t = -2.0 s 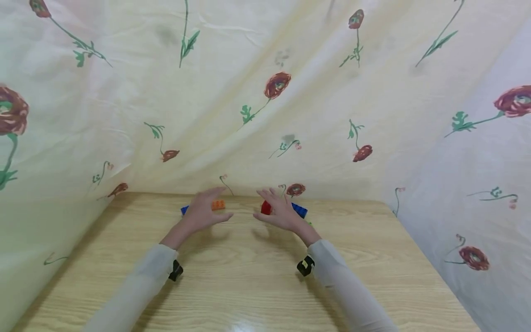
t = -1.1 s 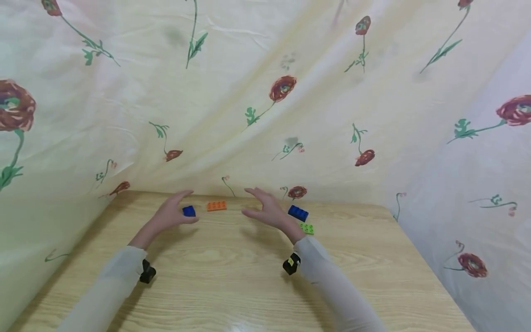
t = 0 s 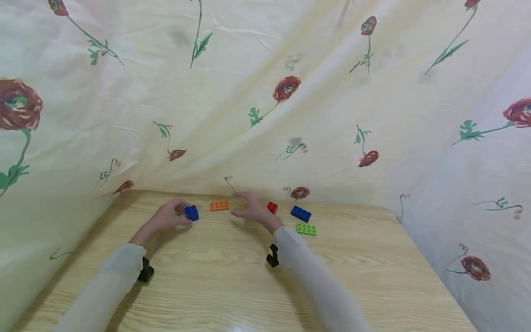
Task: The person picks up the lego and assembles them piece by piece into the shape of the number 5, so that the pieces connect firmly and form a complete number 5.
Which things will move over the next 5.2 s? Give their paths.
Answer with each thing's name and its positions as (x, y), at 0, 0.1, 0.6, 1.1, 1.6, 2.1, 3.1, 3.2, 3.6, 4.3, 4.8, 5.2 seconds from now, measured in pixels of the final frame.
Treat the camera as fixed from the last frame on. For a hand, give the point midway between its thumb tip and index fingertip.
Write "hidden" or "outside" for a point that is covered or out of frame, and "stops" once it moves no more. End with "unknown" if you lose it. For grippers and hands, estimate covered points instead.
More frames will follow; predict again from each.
small blue square lego brick: (192, 213) (191, 212) (191, 212) (192, 213) (191, 212) (192, 212) (221, 209) (227, 211) (242, 218) (248, 223) stops
flat orange lego plate: (219, 206) (219, 206) (219, 206) (218, 206) (220, 213) (222, 221) (239, 232) (242, 232) stops
left hand: (200, 216) (199, 216) (199, 216) (199, 216) (199, 216) (199, 214) (228, 210) (233, 212) (249, 218) (255, 225) stops
right hand: (240, 203) (238, 203) (231, 206) (231, 208) (233, 216) (237, 223) (253, 234) (255, 234) (259, 233) stops

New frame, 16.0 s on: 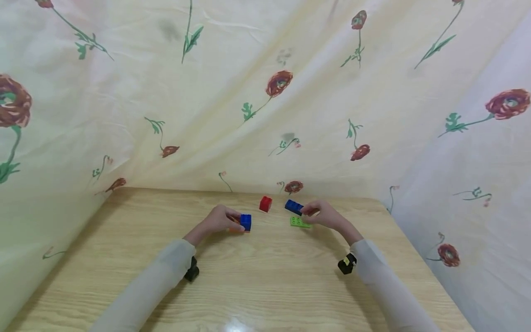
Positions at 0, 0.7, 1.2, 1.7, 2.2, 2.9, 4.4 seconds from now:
flat lime green lego plate: (300, 222) (300, 222) (299, 222) (299, 222) (293, 210) (261, 196) (242, 208)
right hand: (310, 216) (313, 222) (313, 224) (313, 224) (307, 215) (273, 200) (257, 212)

